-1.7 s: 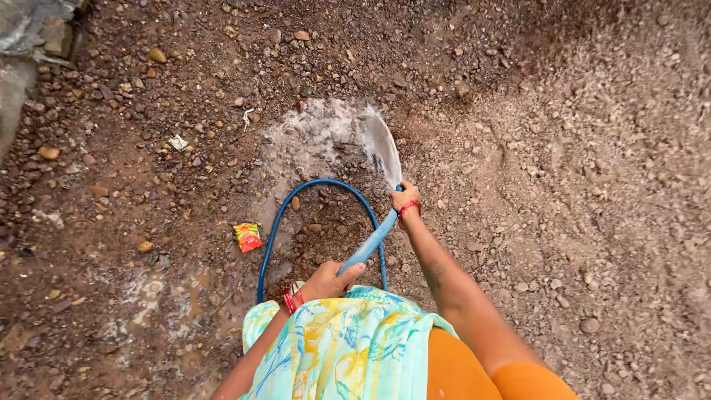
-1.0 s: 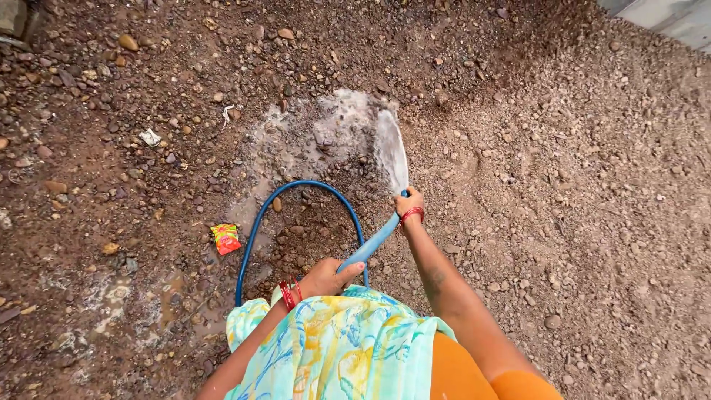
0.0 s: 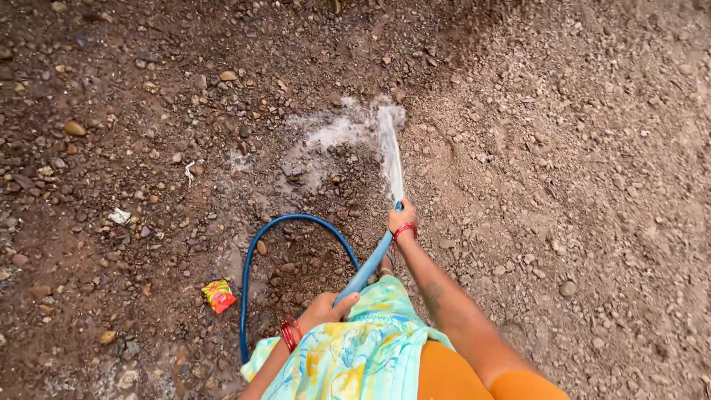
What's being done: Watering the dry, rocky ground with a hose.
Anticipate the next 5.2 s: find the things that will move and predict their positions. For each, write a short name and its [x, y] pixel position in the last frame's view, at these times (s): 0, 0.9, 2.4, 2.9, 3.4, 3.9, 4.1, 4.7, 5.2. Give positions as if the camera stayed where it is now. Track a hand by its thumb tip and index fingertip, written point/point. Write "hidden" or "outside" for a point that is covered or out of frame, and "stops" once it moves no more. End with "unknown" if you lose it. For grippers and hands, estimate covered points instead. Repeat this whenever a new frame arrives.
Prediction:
blue water hose: [371, 264] [405, 186] [426, 130] [437, 127] [443, 119] [428, 134] [427, 139] stops
left hand: [355, 297]/[340, 321] [399, 197]/[379, 216] [420, 133]/[400, 154] [438, 122]/[420, 146] [445, 114]/[426, 140] [433, 132]/[415, 158] stops
right hand: [394, 209]/[398, 202] [419, 154]/[423, 150] [437, 104]/[439, 100] [437, 103]/[439, 97] [446, 90]/[445, 87] [421, 106]/[422, 101] [419, 113]/[418, 108] [420, 119]/[419, 113] [425, 117]/[426, 110]

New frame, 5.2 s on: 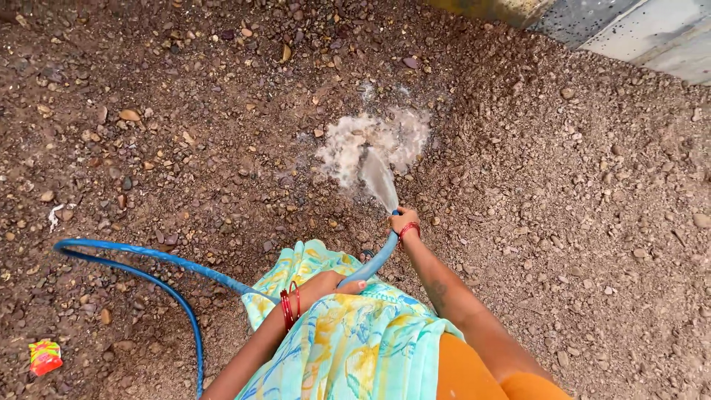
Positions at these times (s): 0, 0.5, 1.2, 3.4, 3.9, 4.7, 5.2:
blue water hose: [379, 260] [380, 260] [387, 252] [390, 242] [410, 254] stops
left hand: [362, 286]/[339, 303] [360, 288]/[339, 304] [351, 280]/[330, 288] [353, 299]/[354, 293] [360, 282]/[358, 275] [359, 284]/[356, 279] [356, 287]/[358, 278]
right hand: [389, 218]/[394, 208] [396, 221]/[402, 211] [422, 206]/[434, 198] [444, 190]/[464, 174] [456, 185]/[476, 169] [457, 193]/[474, 179] [459, 198]/[478, 187]

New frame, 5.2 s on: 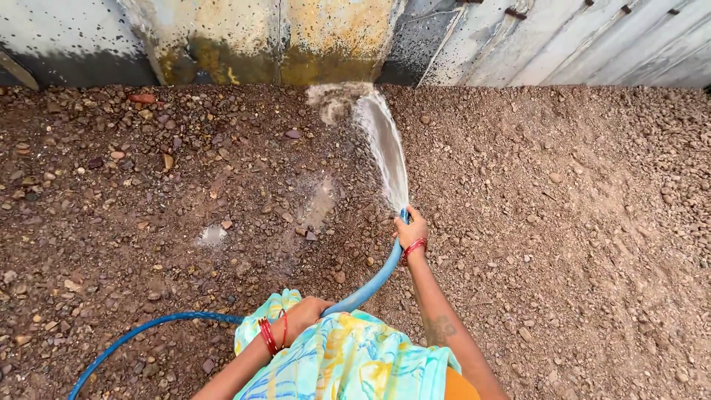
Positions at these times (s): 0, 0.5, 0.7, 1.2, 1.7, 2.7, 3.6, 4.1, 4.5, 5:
blue water hose: [379, 279] [383, 278] [386, 280] [389, 280] [389, 280] [387, 283] [373, 290] [374, 291] stops
left hand: [344, 319]/[341, 315] [344, 317]/[339, 317] [346, 319]/[339, 318] [348, 316]/[345, 320] [348, 316]/[347, 319] [349, 317]/[345, 322] [344, 316]/[333, 327] stops
right hand: [397, 219]/[407, 206] [402, 218]/[412, 206] [406, 221]/[417, 210] [414, 222]/[425, 212] [413, 223]/[426, 211] [410, 230]/[419, 221] [388, 245]/[392, 238] [388, 250]/[396, 239] [390, 252]/[394, 245] [397, 253]/[403, 247]

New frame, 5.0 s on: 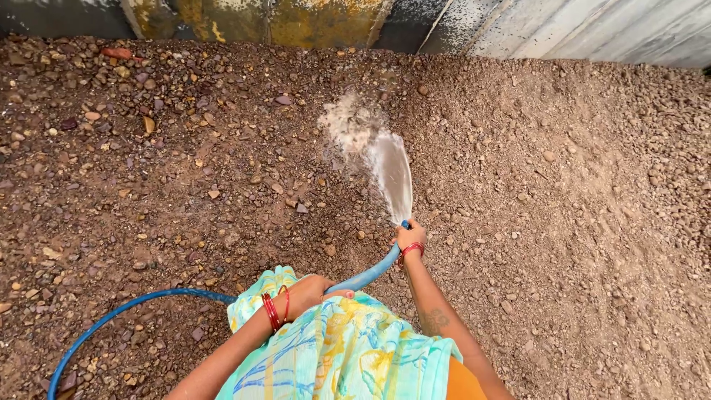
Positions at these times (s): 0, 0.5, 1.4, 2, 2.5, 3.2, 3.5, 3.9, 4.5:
blue water hose: [378, 270] [381, 270] [390, 272] [389, 270] [390, 267] [391, 263] [388, 262] [386, 262] [386, 257]
right hand: [398, 227]/[404, 220] [406, 225]/[413, 217] [417, 218]/[425, 209] [419, 214]/[431, 204] [420, 207]/[431, 198] [418, 205]/[429, 193] [414, 202]/[426, 190] [411, 200]/[422, 187] [407, 192]/[418, 179]

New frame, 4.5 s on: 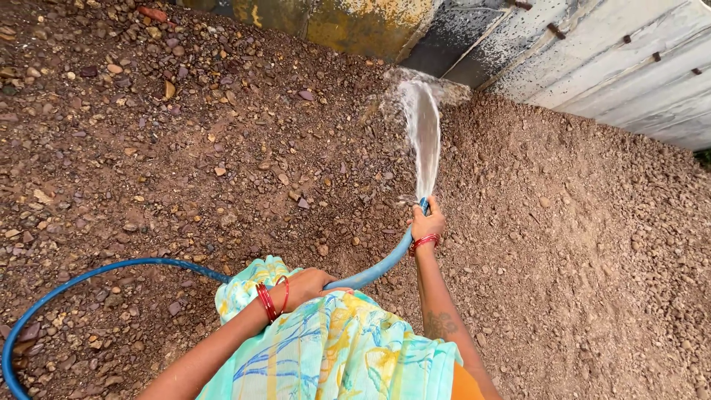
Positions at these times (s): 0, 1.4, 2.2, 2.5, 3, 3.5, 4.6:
left hand: [350, 294]/[337, 295] [352, 298]/[342, 298] [354, 300]/[341, 301] [355, 305]/[339, 307] [359, 308]/[342, 313] [361, 315]/[349, 315] [362, 324]/[352, 325]
right hand: [416, 205]/[429, 194] [403, 201]/[412, 190] [398, 203]/[407, 190] [391, 205]/[399, 192] [388, 200]/[395, 187] [380, 198]/[388, 183] [370, 193]/[375, 177]

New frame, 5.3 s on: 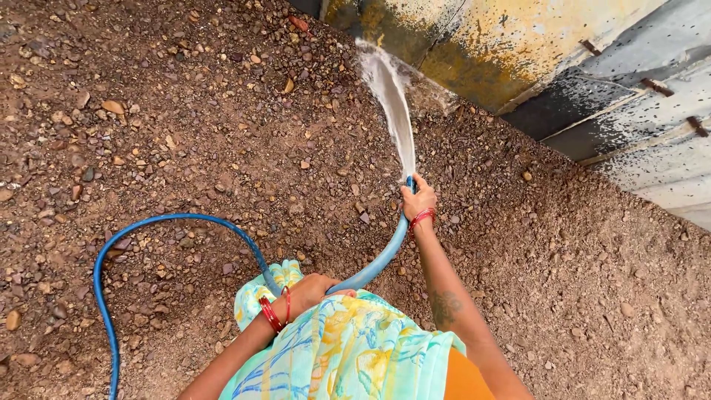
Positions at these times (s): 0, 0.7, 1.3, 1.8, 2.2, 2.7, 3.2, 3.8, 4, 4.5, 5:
left hand: [353, 295]/[346, 299] [357, 290]/[353, 292] [348, 284]/[339, 289] [339, 277]/[331, 282] [340, 274]/[329, 280] [345, 276]/[334, 281] [351, 281]/[342, 287] [362, 283]/[349, 290] [361, 281]/[346, 289] [355, 277]/[340, 284] [347, 270]/[334, 276]
right hand: [403, 187]/[413, 173] [422, 206]/[430, 195] [425, 214]/[437, 206] [426, 220]/[440, 214] [429, 224]/[443, 216] [422, 221]/[435, 215] [413, 214]/[420, 206] [424, 213]/[435, 205] stops

